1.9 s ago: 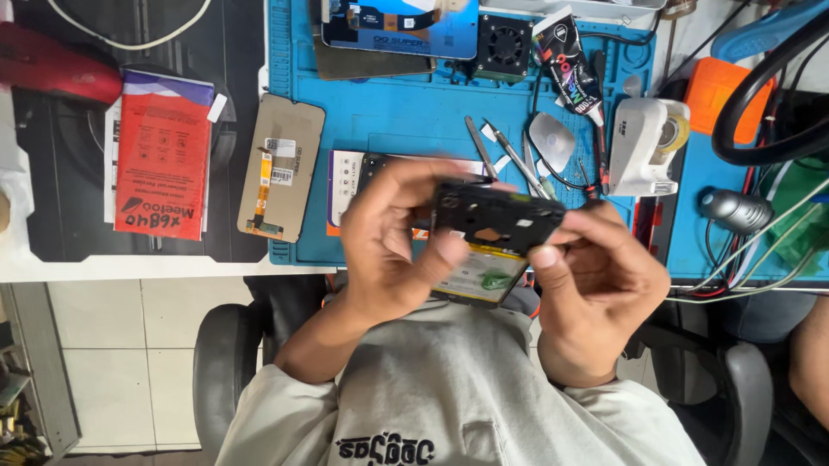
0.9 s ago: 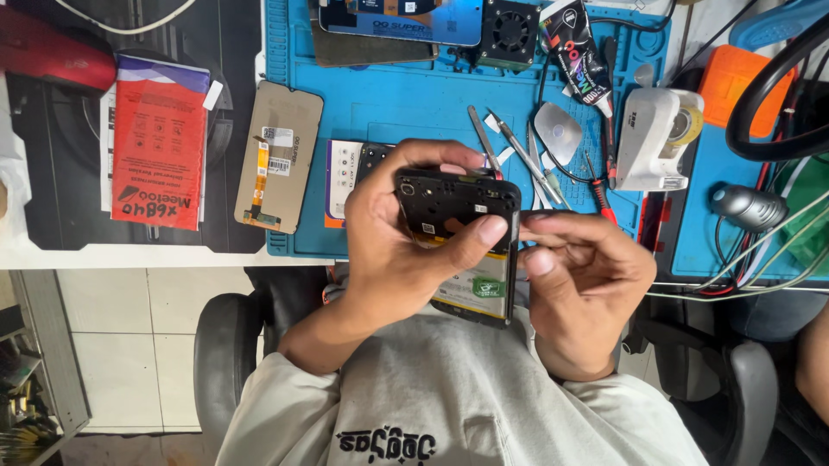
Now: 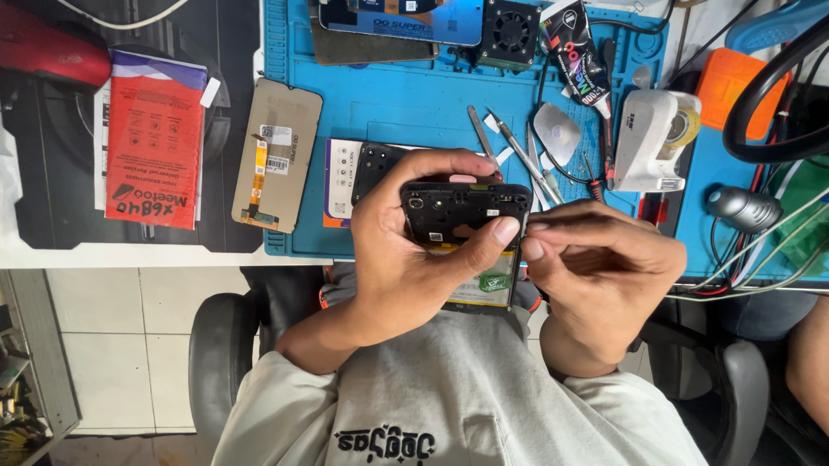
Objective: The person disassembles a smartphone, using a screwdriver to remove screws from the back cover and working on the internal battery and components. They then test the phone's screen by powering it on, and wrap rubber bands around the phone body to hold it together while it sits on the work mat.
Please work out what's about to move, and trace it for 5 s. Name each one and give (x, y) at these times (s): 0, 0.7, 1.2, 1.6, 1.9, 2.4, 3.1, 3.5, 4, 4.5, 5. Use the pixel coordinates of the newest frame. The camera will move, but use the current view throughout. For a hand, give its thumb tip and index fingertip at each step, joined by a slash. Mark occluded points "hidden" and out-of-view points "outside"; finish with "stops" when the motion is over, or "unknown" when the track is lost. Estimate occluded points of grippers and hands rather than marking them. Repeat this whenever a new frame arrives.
opened black smartphone with exposed battery: (471, 243) (450, 248) (444, 258) (438, 237) (421, 232) (391, 240) (387, 254) stops
left hand: (506, 226)/(481, 171) (485, 231)/(458, 178) (478, 244)/(455, 189) (470, 224)/(445, 178) (443, 217)/(420, 176) (411, 225)/(389, 185) (408, 239)/(387, 201) (412, 239)/(391, 195) (412, 241)/(389, 204) stops
right hand: (524, 242)/(539, 233) (515, 243)/(524, 234) (501, 251)/(516, 245) (499, 229)/(514, 225) (482, 222)/(492, 214) (449, 229)/(461, 225) (445, 244)/(455, 239) (446, 243)/(456, 239) (443, 239)/(454, 230) (441, 239)/(450, 233) (440, 240)/(450, 236)

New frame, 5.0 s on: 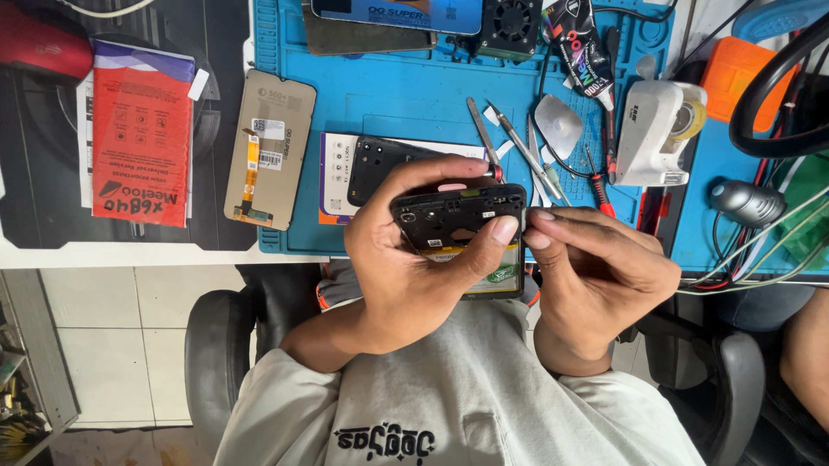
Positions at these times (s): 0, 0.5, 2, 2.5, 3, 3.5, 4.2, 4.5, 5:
opened black smartphone with exposed battery: (466, 239) (473, 242) (477, 240) (460, 242) (447, 261) (417, 258) (302, 265) (357, 256) (371, 261)
silver screwdriver with red cap: (468, 179) (468, 179) (468, 179) (468, 179) (468, 179) (468, 179) (404, 195) (498, 200) (524, 278)
left hand: (505, 225)/(474, 176) (515, 240)/(493, 185) (514, 233)/(484, 193) (498, 224)/(458, 195) (470, 223)/(445, 186) (434, 222)/(406, 197) (296, 219)/(271, 212) (373, 217)/(345, 202) (415, 248)/(364, 241)
right hand: (530, 223)/(544, 218) (541, 239)/(553, 232) (528, 242)/(542, 235) (518, 239)/(531, 215) (630, 198)/(626, 186) (509, 198)/(514, 172) (476, 186)/(481, 169) (588, 188)/(578, 188) (641, 326)/(641, 258)

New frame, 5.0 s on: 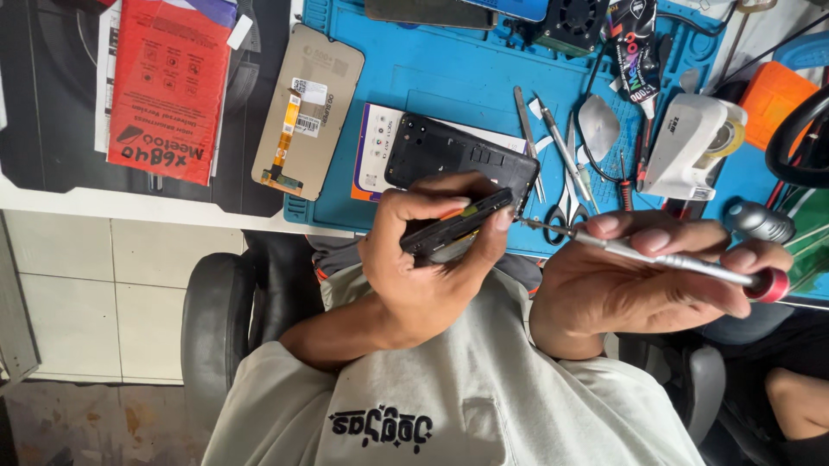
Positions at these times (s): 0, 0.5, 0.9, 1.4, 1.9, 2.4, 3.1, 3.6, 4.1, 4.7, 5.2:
opened black smartphone with exposed battery: (456, 227) (462, 232) (464, 231) (456, 226) (462, 225) (476, 231) (497, 243) (498, 250) (495, 246) (492, 243) (489, 236)
silver screwdriver with red cap: (652, 255) (656, 246) (658, 252) (614, 297) (612, 323) (622, 299) (691, 226) (672, 225) (680, 251) (676, 269) (681, 288)
left hand: (503, 217)/(454, 204) (511, 224)/(459, 208) (515, 226)/(463, 207) (504, 222)/(454, 205) (506, 224)/(458, 206) (506, 213)/(469, 189) (518, 223)/(481, 162) (542, 246)/(540, 234) (530, 229)/(527, 220) (531, 233)/(529, 225) (510, 218)/(530, 196)
right hand: (740, 313)/(735, 245) (741, 298)/(735, 239) (725, 310)/(721, 252) (627, 357)/(756, 416) (633, 395)/(771, 455) (675, 364)/(814, 405) (739, 224)/(813, 203) (719, 226)/(793, 206) (732, 264)/(821, 272) (722, 283)/(824, 299) (695, 308)/outside

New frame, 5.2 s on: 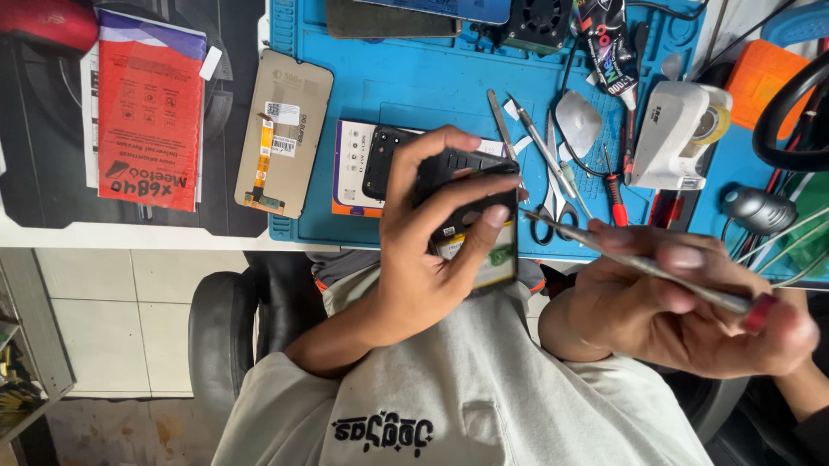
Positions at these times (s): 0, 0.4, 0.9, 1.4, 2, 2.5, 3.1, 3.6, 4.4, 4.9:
opened black smartphone with exposed battery: (471, 228) (473, 230) (473, 234) (470, 226) (485, 212) (483, 222) (474, 218) (470, 213) stops
silver screwdriver with red cap: (645, 265) (625, 277) (605, 273) (558, 268) (588, 239) (640, 168) (624, 177) (654, 203) (638, 212) (639, 215)
left hand: (492, 209)/(505, 186) (479, 197)/(484, 166) (482, 200)/(484, 165) (466, 195)/(480, 151) (492, 191)/(491, 135) (487, 180)/(477, 138) (507, 194)/(503, 192) (509, 195)/(497, 188) (511, 203)/(497, 196) (509, 201)/(500, 196)
right hand: (679, 285)/(813, 329) (665, 285)/(755, 327) (637, 276)/(719, 318) (566, 313)/(576, 310) (572, 283)/(628, 273) (707, 167)/(767, 140) (661, 176)/(755, 143) (714, 214)/(801, 204) (697, 222)/(795, 215) (695, 227)/(819, 215)

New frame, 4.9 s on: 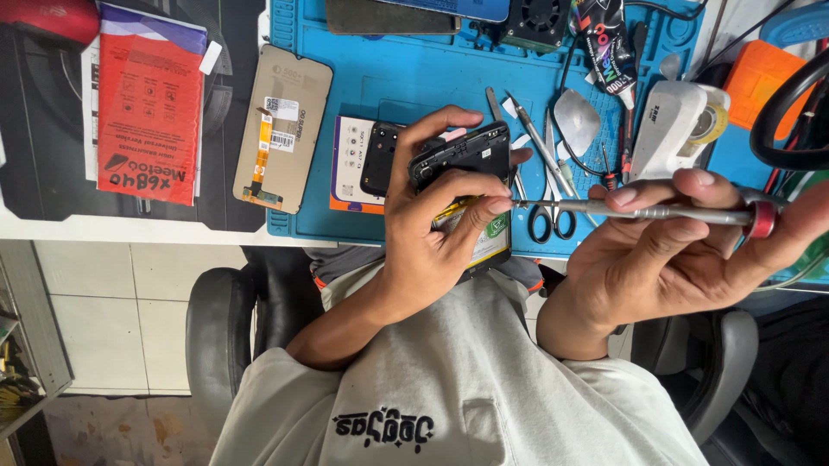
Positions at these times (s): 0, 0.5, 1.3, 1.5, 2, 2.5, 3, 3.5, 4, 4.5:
opened black smartphone with exposed battery: (465, 201) (466, 196) (477, 201) (477, 201) (478, 204) (477, 220) (477, 212) (479, 216) (483, 223) (484, 227)
silver screwdriver with red cap: (642, 211) (626, 242) (619, 222) (615, 222) (589, 226) (593, 206) (636, 214) (633, 212) (654, 209) (647, 207)
left hand: (510, 194)/(501, 188) (508, 193)/(501, 186) (493, 188)/(462, 124) (494, 190)/(470, 130) (496, 190)/(486, 144) (498, 187)/(486, 161) (516, 203)/(509, 188) (511, 198)/(511, 186) (505, 200)/(502, 197) (512, 210)/(505, 198)
right hand: (700, 223)/(828, 212) (659, 255)/(771, 273) (660, 244)/(756, 274) (653, 250)/(744, 280) (611, 296)/(672, 277) (607, 257)/(652, 236) (712, 236)/(800, 215) (712, 240)/(790, 213) (722, 220)/(800, 204) (706, 207)/(786, 193)

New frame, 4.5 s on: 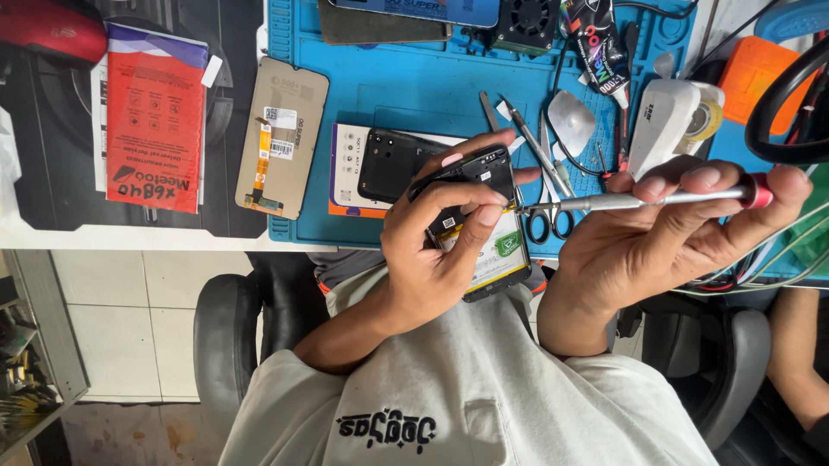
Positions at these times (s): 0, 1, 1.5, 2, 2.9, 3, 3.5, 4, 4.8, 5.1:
opened black smartphone with exposed battery: (474, 224) (471, 227) (476, 230) (476, 230) (474, 225) (473, 222) (465, 218) (471, 231) (470, 230) (439, 194)
silver screwdriver with red cap: (642, 201) (642, 224) (655, 243) (655, 243) (655, 234) (637, 240) (602, 242) (565, 240) (577, 205) (659, 152)
left hand: (501, 205)/(495, 195) (508, 217)/(497, 203) (513, 221)/(501, 211) (513, 223)/(504, 209) (491, 211)/(480, 168) (485, 202)/(470, 156) (482, 205)/(453, 155) (451, 209)/(471, 158) (427, 185)/(475, 140) (382, 160)/(419, 119)
right hand: (701, 198)/(783, 182) (696, 233)/(773, 231) (707, 263)/(801, 269) (703, 263)/(799, 275) (672, 237)/(818, 267) (659, 238)/(807, 272) (615, 256)/(745, 280) (566, 314)/(621, 299) (597, 222)/(677, 207) (720, 152)/(794, 138)

